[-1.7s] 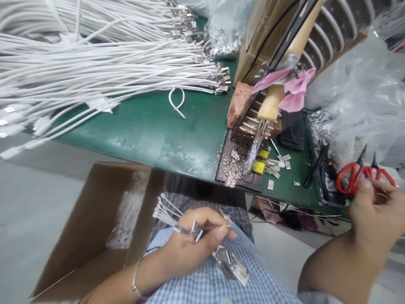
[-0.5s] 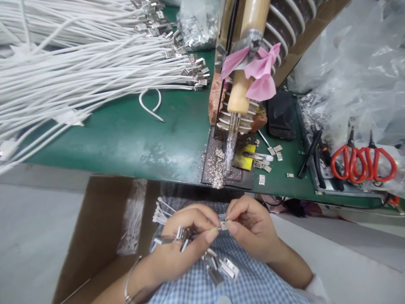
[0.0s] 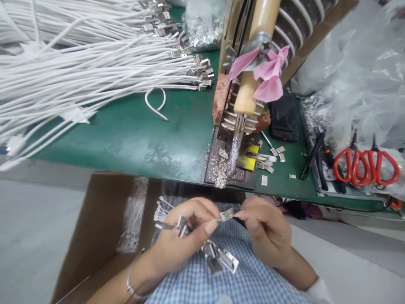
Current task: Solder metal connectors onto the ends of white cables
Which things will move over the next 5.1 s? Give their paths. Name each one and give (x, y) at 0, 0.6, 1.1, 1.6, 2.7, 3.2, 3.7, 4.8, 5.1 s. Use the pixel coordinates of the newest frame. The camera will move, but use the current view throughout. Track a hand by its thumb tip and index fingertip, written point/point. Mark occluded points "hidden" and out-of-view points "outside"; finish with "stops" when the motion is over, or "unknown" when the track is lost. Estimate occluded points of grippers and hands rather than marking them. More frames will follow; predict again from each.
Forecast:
bunch of white cables with USB plugs: (193, 236) (200, 218) (200, 215) (200, 214) (202, 203) (201, 205) (202, 210) (203, 197) (203, 196)
small metal connector: (227, 215) (229, 196) (228, 194) (228, 194) (231, 184) (231, 185) (233, 189) (233, 182) (233, 181)
left hand: (216, 223)/(214, 233) (224, 203)/(220, 211) (223, 199)/(218, 210) (222, 199)/(217, 208) (226, 189)/(222, 197) (222, 189)/(222, 197) (225, 197)/(224, 204) (226, 189)/(220, 196) (226, 187)/(218, 195)
right hand: (250, 222)/(236, 222) (237, 209)/(237, 212) (236, 206)/(237, 209) (237, 204)/(238, 209) (236, 195)/(237, 198) (235, 196)/(234, 200) (238, 199)/(239, 204) (236, 191)/(237, 196) (235, 190)/(236, 194)

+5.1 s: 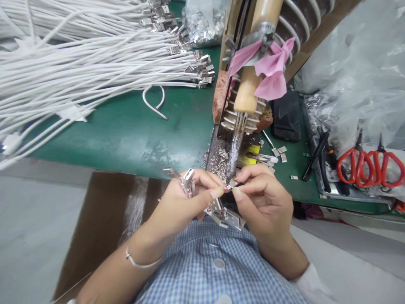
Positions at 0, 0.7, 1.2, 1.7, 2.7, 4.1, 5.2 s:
bunch of white cables with USB plugs: (201, 198) (201, 199) (200, 200) (201, 200) (200, 205) (199, 201) (199, 211)
small metal connector: (232, 183) (232, 184) (232, 184) (232, 184) (231, 186) (232, 182) (231, 193)
left hand: (225, 188)/(217, 197) (224, 191)/(217, 198) (224, 192)/(218, 198) (223, 191)/(219, 199) (220, 191)/(220, 199) (224, 187)/(221, 195) (221, 199)/(222, 207)
right hand: (235, 192)/(236, 197) (233, 191)/(234, 196) (233, 194)/(234, 198) (234, 193)/(237, 198) (233, 197)/(234, 202) (230, 191)/(233, 198) (241, 202)/(238, 202)

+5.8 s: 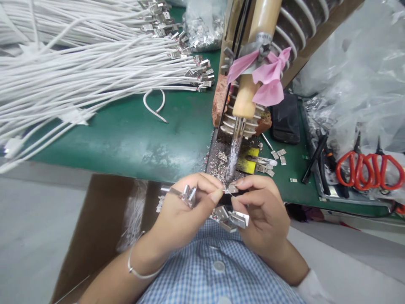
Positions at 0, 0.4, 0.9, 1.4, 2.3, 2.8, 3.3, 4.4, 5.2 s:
bunch of white cables with USB plugs: (200, 207) (200, 205) (199, 205) (199, 205) (199, 218) (206, 238) (206, 247) (203, 247) (198, 240)
small metal connector: (232, 189) (233, 189) (233, 188) (232, 188) (231, 201) hidden hidden hidden hidden
left hand: (220, 192)/(221, 201) (221, 192)/(222, 201) (222, 191)/(223, 199) (221, 192)/(221, 200) (220, 203)/(220, 213) (230, 224)/(228, 244) (222, 217)/(230, 242) (229, 240)/(226, 251) (217, 224)/(216, 231)
right hand: (235, 203)/(235, 204) (234, 201)/(234, 204) (233, 200)/(233, 206) (231, 200)/(233, 208) (235, 214)/(234, 222) (249, 239)/(252, 244) (228, 240)/(229, 244) (236, 238)/(233, 243) (225, 227)/(225, 232)

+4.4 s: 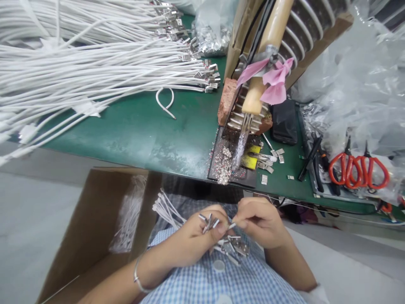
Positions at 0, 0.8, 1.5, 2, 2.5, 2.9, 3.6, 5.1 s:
bunch of white cables with USB plugs: (208, 233) (202, 227) (202, 235) (197, 234) (203, 243) (194, 244) (202, 243) (194, 239)
red-handled scissors: (346, 165) (346, 165) (346, 165) (346, 165) (346, 165) (346, 165) (346, 165) (382, 179)
left hand: (232, 226)/(227, 240) (220, 214)/(219, 220) (222, 220)/(222, 231) (213, 218)/(217, 210) (221, 228)/(222, 230) (216, 233)/(218, 242) (220, 232)/(224, 238) (215, 221)/(215, 233)
right hand: (239, 224)/(235, 229) (228, 216)/(227, 221) (229, 215)/(229, 218) (229, 221)/(226, 230) (233, 219)/(228, 223) (229, 237)/(230, 247) (230, 228)/(236, 238) (337, 185)/(351, 180)

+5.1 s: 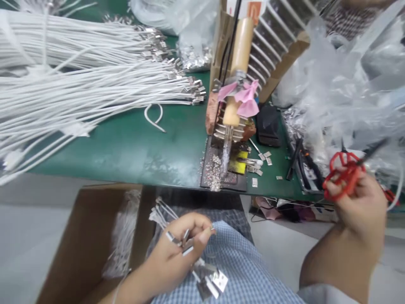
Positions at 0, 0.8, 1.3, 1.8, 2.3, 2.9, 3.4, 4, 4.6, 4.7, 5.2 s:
bunch of white cables with USB plugs: (187, 251) (189, 258) (186, 259) (183, 251) (180, 246) (174, 254) (178, 257) (180, 253) (177, 259) (177, 258) (180, 257)
red-handled scissors: (349, 171) (227, 241) (231, 255) (214, 250) (213, 240) (220, 233) (223, 235) (218, 245) (222, 234) stops
left hand: (207, 230)/(209, 242) (201, 232)/(207, 234) (201, 235)/(202, 240) (202, 227)/(200, 242) (192, 223)/(198, 229) (190, 231)/(199, 244) (196, 237)/(204, 253) (198, 229)/(206, 235) (194, 232)/(204, 245) (195, 233)/(205, 246) (199, 234)/(210, 248)
right hand: (317, 180)/(328, 174) (219, 253)/(223, 244) (221, 277)/(223, 272) (204, 258)/(215, 255) (194, 269)/(204, 256) (221, 233)/(225, 241) (223, 234)/(225, 243) (205, 250)/(219, 253) (221, 232)/(225, 242) stops

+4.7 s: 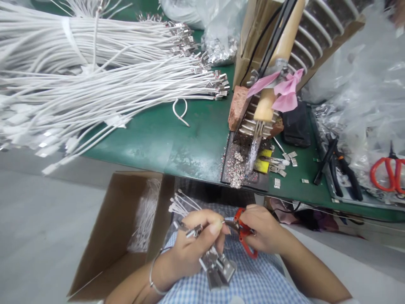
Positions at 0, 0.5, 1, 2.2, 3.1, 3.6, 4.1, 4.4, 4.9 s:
bunch of white cables with USB plugs: (202, 243) (205, 242) (208, 239) (207, 246) (208, 242) (206, 232) (204, 221) (207, 231) (209, 231)
red-handled scissors: (242, 228) (244, 229) (242, 242) (245, 234) (380, 172) (382, 162) stops
small metal connector: (294, 161) (294, 161) (294, 161) (294, 161) (294, 161) (294, 161) (289, 156) (295, 167) (240, 213)
left hand: (219, 223)/(227, 237) (223, 225)/(231, 239) (229, 224)/(237, 226) (229, 229)/(237, 244) (224, 223)/(225, 230) unknown
right hand: (240, 227)/(244, 236) (242, 227)/(246, 236) (226, 244)/(236, 247) (240, 233)/(244, 240) (348, 175)/(352, 173) (355, 173)/(335, 176) (294, 159)/(289, 158) (297, 167)/(301, 170) (244, 214)/(242, 212)

